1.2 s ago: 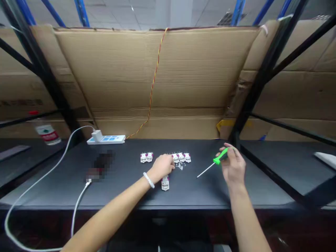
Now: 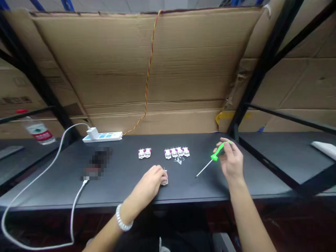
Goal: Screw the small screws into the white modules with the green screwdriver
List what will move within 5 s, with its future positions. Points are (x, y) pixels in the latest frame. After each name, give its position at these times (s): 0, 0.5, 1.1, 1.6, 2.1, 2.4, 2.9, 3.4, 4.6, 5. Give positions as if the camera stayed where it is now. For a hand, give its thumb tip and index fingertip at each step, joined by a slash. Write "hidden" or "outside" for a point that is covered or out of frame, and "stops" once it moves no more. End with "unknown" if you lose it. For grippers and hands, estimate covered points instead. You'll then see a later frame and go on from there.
green screwdriver: (215, 157) (214, 157) (214, 157) (201, 157) (181, 159) (179, 160) (178, 161) (176, 164) stops
left hand: (164, 176)/(167, 183) (165, 178)/(167, 184) (166, 181)/(167, 185) (164, 188)/(168, 170) (163, 185)/(167, 173) stops
right hand: (225, 142)/(221, 140) (224, 142)/(220, 140) (223, 143)/(220, 140) (214, 144)/(210, 140) (188, 145)/(186, 139) (186, 147)/(184, 141) (186, 148)/(184, 141) (179, 156)/(180, 145) (185, 155)/(181, 144) (185, 155)/(180, 144)

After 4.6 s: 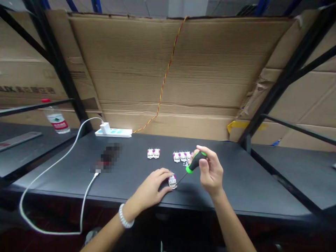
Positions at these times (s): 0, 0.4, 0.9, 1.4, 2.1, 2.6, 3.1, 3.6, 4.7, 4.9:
green screwdriver: (190, 168) (190, 168) (189, 169) (188, 172) (185, 168) (185, 172) (189, 168) (187, 166) (183, 159) (179, 156)
white module: (173, 181) (173, 182) (173, 182) (173, 182) (173, 182) (173, 181) (172, 182) (173, 182) (169, 174) (169, 173)
left hand: (173, 188)/(176, 177) (173, 188)/(176, 177) (173, 188)/(176, 177) (173, 188)/(176, 178) (173, 188)/(176, 177) (173, 188)/(177, 177) (172, 188)/(176, 177) (173, 188)/(176, 177) (167, 178)/(173, 171) (166, 177)/(174, 169)
right hand: (200, 160)/(196, 149) (200, 160)/(196, 149) (199, 160)/(196, 149) (189, 166)/(191, 153) (188, 160)/(183, 148) (183, 168)/(186, 152) (190, 157)/(189, 150) (194, 154)/(187, 142) (187, 152)/(189, 140) (187, 148)/(183, 136)

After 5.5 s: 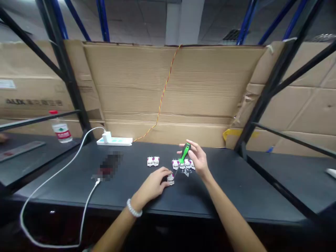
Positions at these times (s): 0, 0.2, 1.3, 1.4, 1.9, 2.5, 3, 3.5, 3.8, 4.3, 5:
right hand: (189, 151)/(186, 142) (186, 152)/(188, 143) (183, 156)/(184, 143) (181, 157)/(184, 145) (185, 154)/(184, 144) (188, 153)/(183, 141) (185, 155)/(182, 143) (183, 155)/(186, 146) (185, 155)/(186, 147) (189, 152)/(183, 140) (178, 156)/(180, 149)

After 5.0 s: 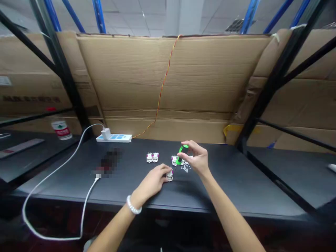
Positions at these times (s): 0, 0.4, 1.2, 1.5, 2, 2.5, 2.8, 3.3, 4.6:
green screwdriver: (179, 161) (179, 161) (193, 150) (198, 148) (199, 149) (201, 148) (202, 148) (203, 148) (205, 147)
white module: (170, 175) (169, 176) (159, 157) stops
white module: (174, 160) (174, 160) (174, 160) (174, 160) (169, 173) (167, 182) (167, 182) (167, 182) hidden
left hand: (168, 178)/(175, 172) (167, 178)/(174, 172) (155, 160)/(161, 155) (169, 163)/(174, 154) (166, 179)/(172, 172) (181, 169)/(182, 169) (182, 167)/(182, 168) (180, 173)/(181, 175) (176, 173)/(180, 176)
right hand: (177, 152)/(179, 145) (178, 151)/(179, 143) (201, 140)/(200, 132) (209, 138)/(209, 131) (210, 138)/(209, 131) (213, 138)/(212, 131) (214, 138)/(213, 131) (215, 137)/(214, 131) (219, 137)/(217, 131)

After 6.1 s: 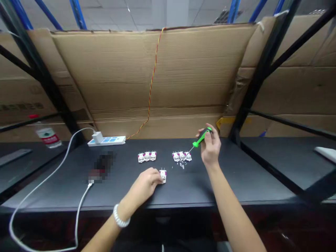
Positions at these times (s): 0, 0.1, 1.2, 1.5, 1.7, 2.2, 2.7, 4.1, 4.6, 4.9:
green screwdriver: (196, 144) (196, 144) (173, 155) (170, 158) (169, 158) (170, 158) (170, 158) (215, 174) (216, 184) (205, 183)
white module: (163, 176) (163, 176) (164, 175) (164, 175) (164, 175) (164, 175) (165, 175) (171, 178) (170, 181) (168, 182)
left hand: (160, 179)/(164, 185) (160, 179)/(163, 185) (160, 180)/(162, 180) (161, 181)/(167, 174) (162, 180)/(167, 176) (162, 180)/(164, 181) (162, 178)/(164, 182) (165, 181)/(179, 182) (168, 185)/(174, 176) (165, 189)/(171, 183)
right hand: (207, 132)/(206, 126) (207, 132)/(206, 126) (178, 143)/(177, 135) (176, 146)/(174, 137) (175, 147)/(173, 138) (175, 146)/(174, 138) (175, 147)/(174, 138) (201, 175)/(204, 176) (198, 180)/(201, 185) (190, 180)/(191, 184)

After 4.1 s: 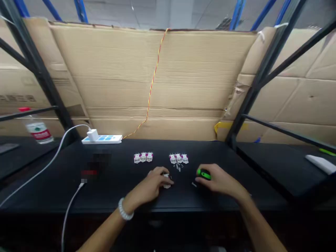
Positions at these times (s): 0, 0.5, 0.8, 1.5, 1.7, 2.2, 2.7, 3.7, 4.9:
green screwdriver: (211, 178) (212, 188) (201, 187) (182, 192) (182, 193) (182, 194) (191, 179) (173, 166) (172, 168)
left hand: (160, 183)/(175, 185) (164, 188)/(170, 179) (161, 192)/(167, 186) (160, 191)/(164, 185) (160, 191)/(165, 185) (163, 191)/(167, 193) (165, 193)/(168, 195) (166, 195)/(167, 182) (165, 193)/(166, 194)
right hand: (197, 179)/(200, 180) (194, 183)/(196, 188) (186, 184)/(187, 188) (170, 193)/(164, 193) (170, 194)/(164, 194) (171, 195)/(164, 196) (177, 181)/(183, 180) (177, 154)/(171, 147) (176, 157)/(171, 148)

